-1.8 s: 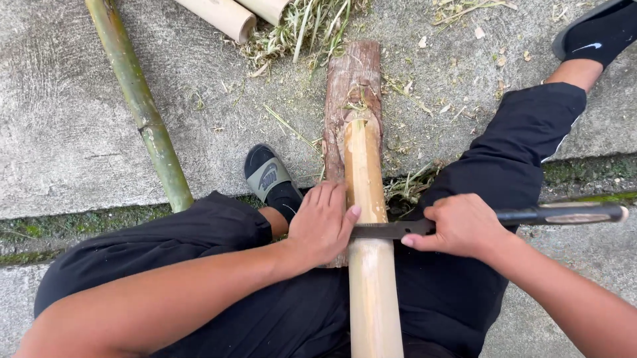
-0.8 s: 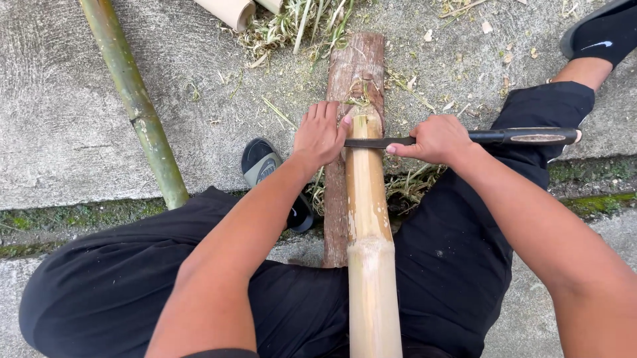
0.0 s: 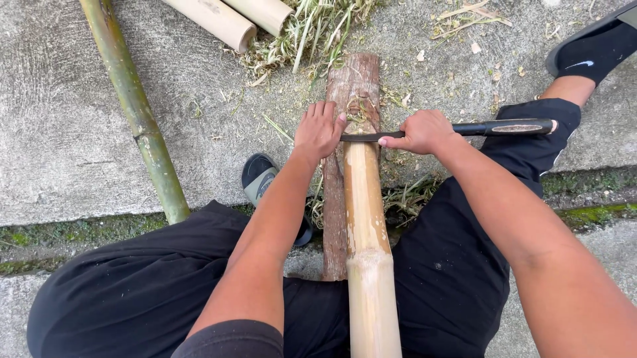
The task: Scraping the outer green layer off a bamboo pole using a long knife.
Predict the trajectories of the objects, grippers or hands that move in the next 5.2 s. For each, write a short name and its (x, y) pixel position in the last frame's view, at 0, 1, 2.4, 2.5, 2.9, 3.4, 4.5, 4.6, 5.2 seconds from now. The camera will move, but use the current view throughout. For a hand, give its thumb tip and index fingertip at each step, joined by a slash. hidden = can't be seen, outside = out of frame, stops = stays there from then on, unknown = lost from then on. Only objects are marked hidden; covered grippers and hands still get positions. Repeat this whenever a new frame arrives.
long knife with black handle: (398, 135) (412, 216) (408, 203) (406, 201) (402, 154) (399, 130) (395, 145) (395, 139) (393, 130)
left hand: (343, 113)/(333, 103) (354, 194)/(341, 181) (354, 178)/(337, 155) (354, 174)/(337, 150) (352, 129)/(337, 113) (353, 106)/(340, 95) (346, 127)/(332, 122) (346, 125)/(332, 119) (345, 114)/(331, 108)
right hand: (381, 144)/(415, 143) (393, 223)/(420, 215) (388, 215)/(423, 207) (386, 211)/(423, 204) (384, 164)/(419, 162) (381, 141)/(417, 140) (379, 158)/(416, 152) (378, 153)/(415, 149) (375, 142)/(413, 138)

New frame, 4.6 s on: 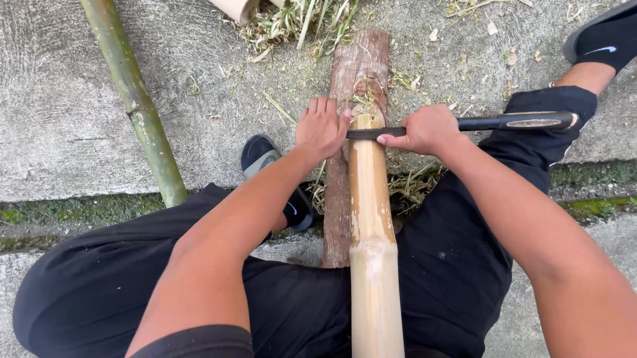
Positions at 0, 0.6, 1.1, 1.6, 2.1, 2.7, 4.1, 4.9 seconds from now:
long knife with black handle: (399, 131) (397, 122) (397, 126) (401, 135) (396, 135) (397, 128) (455, 177) (428, 278)
pale scraped bamboo section: (374, 245) (374, 245) (374, 245) (374, 245) (374, 245) (374, 245) (370, 262) (353, 271)
left hand: (348, 115)/(334, 108) (347, 103)/(334, 96) (346, 104)/(333, 96) (350, 120)/(335, 109) (344, 119)/(330, 111) (343, 114)/(331, 109) (404, 250)/(364, 205) (365, 292)/(354, 285)
right hand: (380, 146)/(419, 142) (378, 134)/(418, 131) (377, 135)/(416, 134) (379, 150)/(418, 152) (376, 149)/(417, 145) (376, 142)/(418, 137) (432, 172)/(466, 199) (409, 279)/(444, 285)

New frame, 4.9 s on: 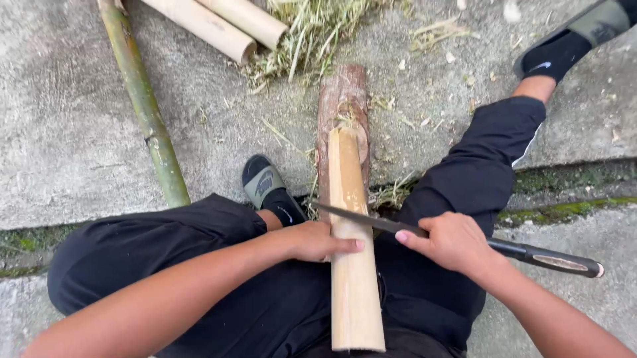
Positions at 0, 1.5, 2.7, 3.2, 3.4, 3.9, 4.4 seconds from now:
long knife with black handle: (418, 232) (405, 214) (397, 201) (400, 213) (399, 198) (401, 207) (389, 170)
left hand: (362, 244)/(353, 248) (342, 185)/(335, 171) (333, 175)/(325, 167) (332, 186)/(324, 176) (334, 170)/(326, 160) (337, 178)/(330, 170) (330, 152)/(322, 146)
right hand: (400, 232)/(434, 240) (389, 228)/(429, 218) (378, 216)/(418, 206) (380, 227)/(423, 217) (379, 212)/(421, 203) (382, 221)/(423, 214) (372, 187)/(413, 180)

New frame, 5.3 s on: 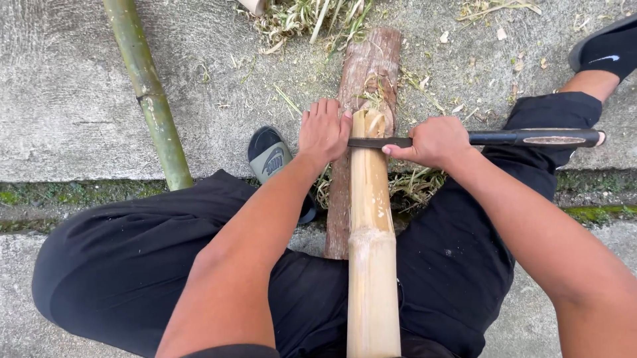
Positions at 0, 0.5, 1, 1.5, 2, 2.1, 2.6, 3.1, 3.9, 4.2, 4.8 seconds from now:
long knife with black handle: (405, 142) (404, 132) (402, 123) (402, 119) (400, 113) (403, 110) (404, 207) (408, 204) (406, 169) (402, 147) (403, 140)
left hand: (347, 113)/(337, 106) (347, 102)/(336, 97) (346, 95)/(335, 92) (345, 92)/(335, 87) (342, 86)/(331, 86) (347, 90)/(335, 88) (349, 196)/(342, 176) (352, 187)/(342, 167) (351, 151)/(341, 136) (348, 131)/(338, 116) (348, 127)/(340, 115)
right hand: (385, 153)/(425, 151) (382, 144)/(425, 142) (382, 135)/(422, 133) (381, 132)/(422, 130) (381, 122)/(421, 124) (383, 122)/(421, 126) (383, 221)/(424, 213) (387, 220)/(430, 209) (385, 185)/(428, 178) (381, 163)/(426, 156) (380, 158)/(426, 151)

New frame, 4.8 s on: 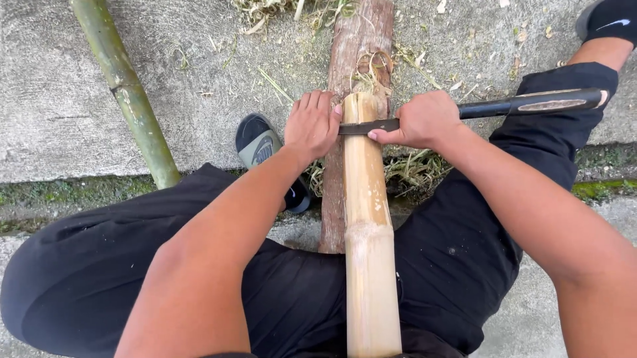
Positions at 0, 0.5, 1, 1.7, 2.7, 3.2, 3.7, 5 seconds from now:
long knife with black handle: (394, 124) (393, 123) (392, 110) (403, 108) (492, 228) (411, 158) (400, 140) (397, 129)
left hand: (338, 111)/(330, 98) (337, 106)/(330, 96) (337, 93)/(328, 80) (355, 77)/(339, 60) (290, 109)/(290, 106) (352, 101)/(343, 103) (341, 108)/(336, 98) (341, 98)/(335, 88)
right hand: (371, 143)/(419, 136) (371, 139)/(417, 132) (369, 129)/(417, 125) (381, 119)/(423, 128) (506, 209)/(488, 261) (390, 168)/(429, 170) (379, 157)/(421, 149) (377, 140)/(419, 134)

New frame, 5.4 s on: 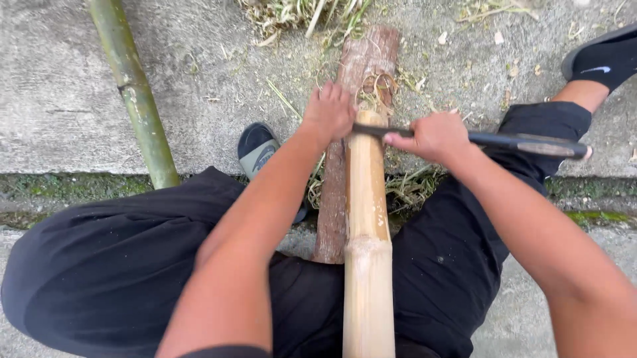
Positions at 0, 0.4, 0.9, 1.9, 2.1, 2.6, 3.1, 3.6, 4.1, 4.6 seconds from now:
long knife with black handle: (406, 133) (404, 204) (398, 127) (393, 130) (391, 124) (392, 182) (393, 120) (398, 107) (430, 214) (422, 237)
pale scraped bamboo section: (367, 242) (367, 242) (367, 242) (367, 242) (367, 242) (367, 242) (367, 242) (367, 242) (357, 249) (344, 238)
left hand: (354, 105)/(341, 91) (346, 177)/(337, 166) (349, 99)/(337, 91) (340, 113)/(329, 108) (339, 107)/(328, 101) (334, 161)/(322, 154) (341, 94)/(330, 91) (347, 95)/(330, 80) (382, 249)/(328, 212) (360, 229)/(342, 218)
right hand: (387, 143)/(426, 147) (384, 216)/(423, 209) (379, 134)/(413, 134) (374, 144)/(414, 137) (371, 139)/(414, 134) (371, 195)/(414, 185) (373, 129)/(410, 126) (376, 122)/(415, 129) (411, 207)/(436, 231) (401, 235)/(430, 249)

